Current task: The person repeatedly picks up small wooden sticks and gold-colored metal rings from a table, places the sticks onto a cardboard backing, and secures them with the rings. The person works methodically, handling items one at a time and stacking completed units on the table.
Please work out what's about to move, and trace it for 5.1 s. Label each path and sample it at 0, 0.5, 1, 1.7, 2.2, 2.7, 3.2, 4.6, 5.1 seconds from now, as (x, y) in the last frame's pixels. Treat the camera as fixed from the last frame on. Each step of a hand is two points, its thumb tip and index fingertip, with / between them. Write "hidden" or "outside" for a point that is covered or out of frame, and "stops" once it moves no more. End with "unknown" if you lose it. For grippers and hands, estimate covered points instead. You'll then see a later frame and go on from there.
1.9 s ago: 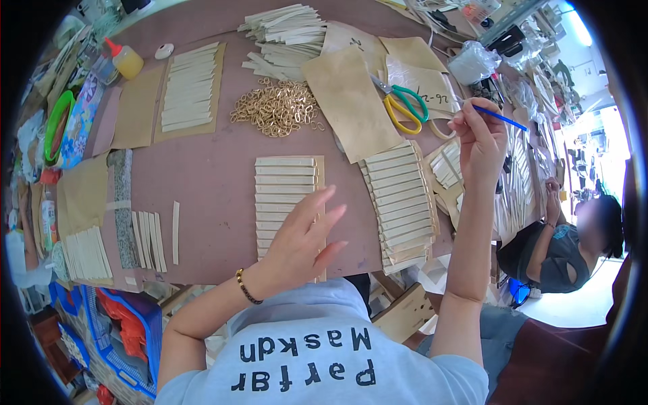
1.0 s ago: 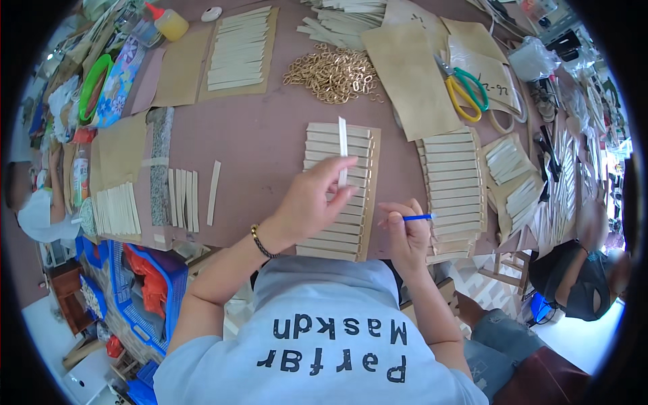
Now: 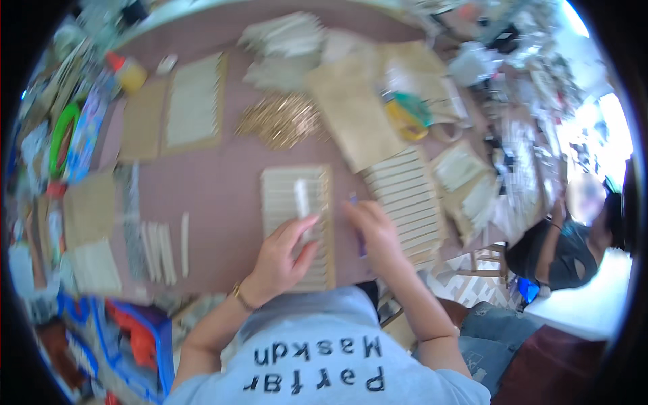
cardboard filled with ringed sticks: (298, 227) (299, 230) (296, 231) (295, 236) (306, 226) (409, 208) (403, 207) stops
brown cardboard backing sheet: (352, 113) (352, 113) (352, 113) (352, 113) (352, 113) (352, 113) (352, 113) (345, 107) (341, 83)
pale flat stick: (303, 210) (276, 209) (253, 209) (246, 214) (244, 211) (287, 207) (311, 200) hidden (370, 58)
left hand: (312, 245)/(314, 217) (291, 236)/(288, 216) (272, 230)/(265, 207) (259, 228)/(251, 205) (254, 227)/(249, 204) (293, 227)/(296, 209) (313, 232)/(319, 216) (337, 231)/(342, 203) (335, 221)/(340, 193)
right hand: (355, 228)/(346, 207) (318, 213)/(327, 186) (300, 219)/(310, 187) (312, 207)/(313, 186) (319, 190)/(315, 173) (447, 162)/(456, 146) (353, 157)/(362, 138) (361, 97)/(367, 99) (366, 63)/(369, 64)

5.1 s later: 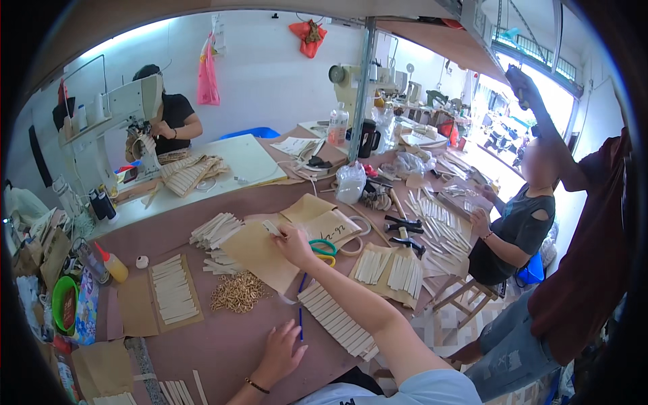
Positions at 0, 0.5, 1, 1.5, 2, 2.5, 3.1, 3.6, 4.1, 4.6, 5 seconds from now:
brown cardboard backing sheet: (263, 255) (241, 325) (267, 349) (263, 352) (275, 369) stops
pale flat stick: (273, 230) (270, 302) (282, 307) (283, 320) (277, 330) (274, 345) (286, 350) (261, 341) (258, 347) stops
gold metal ring: hidden hidden hidden hidden hidden hidden hidden (228, 334) (246, 344) (244, 344) (249, 347)
left hand: (303, 347)/(297, 327) (222, 322)/(218, 311) (255, 357)/(232, 335) (252, 348)/(244, 334) (265, 376)/(253, 363) (265, 342)/(267, 338) (239, 308)/(235, 310) (227, 337)/(224, 339) (247, 350)/(242, 347) stops
right hand: (272, 235)/(275, 234) (263, 319)/(264, 316) (286, 325)/(284, 322) (281, 348)/(278, 315) (283, 335)/(274, 337) (280, 343)/(278, 335) (280, 346)/(278, 344) (262, 343)/(262, 339) (257, 348)/(258, 345) stops

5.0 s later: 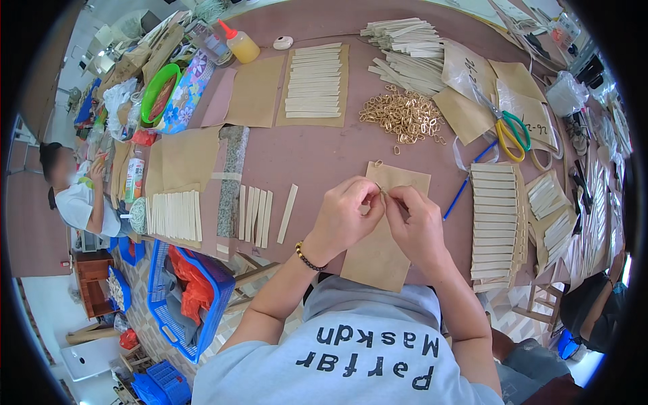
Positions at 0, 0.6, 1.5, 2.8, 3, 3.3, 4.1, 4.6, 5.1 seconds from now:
pale flat stick: (393, 200) (391, 202) (382, 215) (389, 168) (380, 157) (377, 153) (372, 165) (381, 166) (384, 166)
gold metal ring: (383, 192) (381, 199) (378, 214) hidden hidden hidden hidden hidden hidden
gold metal ring: (378, 163) (378, 163) (378, 163) (378, 163) (378, 163) (347, 140) (335, 138) stops
left hand: (374, 197)/(374, 192) (373, 205)/(374, 200) (370, 218)/(371, 213) (359, 151)/(356, 144) (373, 197)/(376, 178) (368, 179)/(357, 147) (377, 221)/(374, 192) stops
right hand: (388, 201)/(392, 196) (392, 207)/(394, 198) (388, 219)/(385, 214) (408, 179)/(406, 179) (399, 164)/(400, 168) (397, 160)/(396, 162) (393, 173)/(397, 179) (412, 172)/(414, 176) (415, 173)/(418, 172)

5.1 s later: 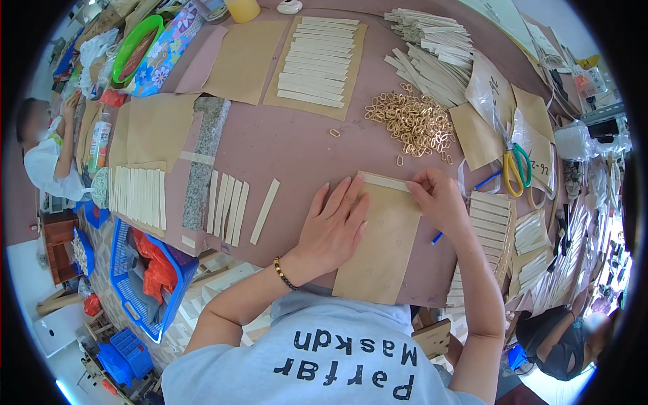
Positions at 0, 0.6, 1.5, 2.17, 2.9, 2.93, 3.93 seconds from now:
pale flat stick: (389, 183) (391, 207) stops
pale flat stick: (264, 211) (255, 227) (383, 185) (381, 199) (375, 214) (375, 215) (379, 187)
gold metal ring: (334, 133) (334, 133) (364, 165) (372, 194) (371, 215) (371, 216) hidden
left hand: (361, 226)/(365, 199) (370, 228)/(368, 192) (359, 167)/(352, 164) (363, 193)/(359, 193) (360, 216)/(363, 208) (359, 217)/(362, 208) (375, 202)/(377, 193)
right hand: (412, 186)/(415, 185) (262, 221)/(259, 217) (384, 188)/(386, 184) (376, 198)/(380, 194) (377, 218)/(376, 208) (377, 218)/(376, 209) (408, 201)/(402, 196)

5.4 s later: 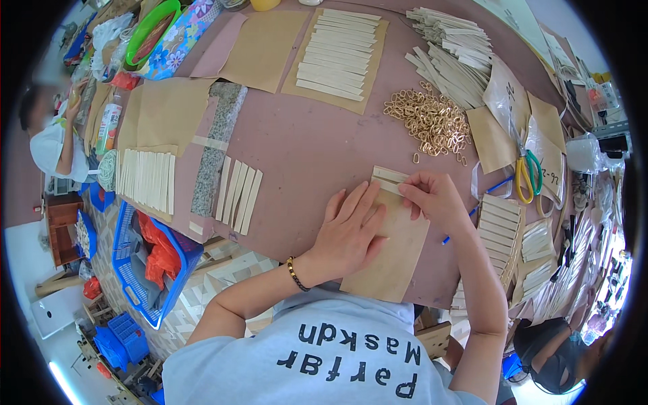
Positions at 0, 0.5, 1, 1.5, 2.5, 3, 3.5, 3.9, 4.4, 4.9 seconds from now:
pale flat stick: hidden hidden hidden hidden hidden (415, 187) (405, 197) (405, 199) (404, 204) (396, 208)
small bunch of pale sticks: (244, 198) (244, 198) (244, 198) (247, 199) (450, 218) (434, 203) (420, 207) stops
gold metal ring: hidden hidden hidden hidden hidden (402, 175) (400, 189) (399, 193) (396, 202) (392, 209)
left hand: (379, 241)/(384, 209) (379, 241)/(381, 212) (386, 240)/(385, 210) (392, 235)/(386, 206) (415, 156)/(410, 150) (398, 177)/(392, 177) (393, 194)/(394, 187) (388, 196)/(388, 195) (386, 203)/(389, 199) (381, 214)/(385, 207)
right hand: (401, 187)/(403, 194) (424, 196)/(428, 197) (411, 200)/(413, 186) (263, 234)/(239, 199) (442, 213)/(445, 208) (419, 200)/(425, 199) (406, 207)/(413, 205) (405, 207)/(412, 206) (403, 210)/(407, 207) (401, 213)/(403, 208)

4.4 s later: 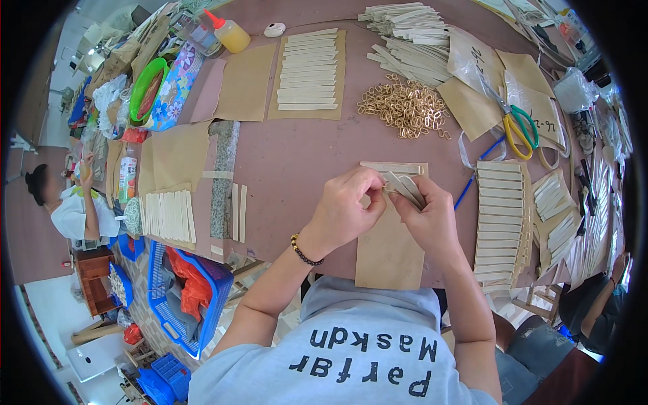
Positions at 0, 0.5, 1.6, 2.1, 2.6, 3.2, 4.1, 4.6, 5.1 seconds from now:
pale flat stick: (395, 189) (387, 196) (390, 176) (376, 176) (363, 186) (366, 184) (380, 184) (392, 187) (392, 187)
small bunch of pale sticks: (410, 189) (409, 188) (430, 195) (426, 191) (399, 175) (398, 173) (426, 170) (439, 166) (431, 171)
gold metal ring: (387, 189) (386, 197) (419, 169) (421, 168) hidden hidden hidden (418, 189) (418, 189)
left hand: (378, 193)/(377, 187) (376, 205)/(377, 197) (380, 199)/(383, 184) (392, 221)/(389, 197) (382, 236)/(372, 202) (382, 234)/(371, 202) (379, 233)/(370, 202) (396, 172)/(389, 160) (401, 145)/(392, 145)
right hand: (395, 196)/(400, 193) (394, 199)/(398, 195) (408, 182)/(403, 180) (404, 182)/(396, 184) (394, 189)/(406, 193) (395, 189)/(406, 192) (418, 188)/(427, 185) (434, 168)/(430, 181) (431, 169)/(424, 165)

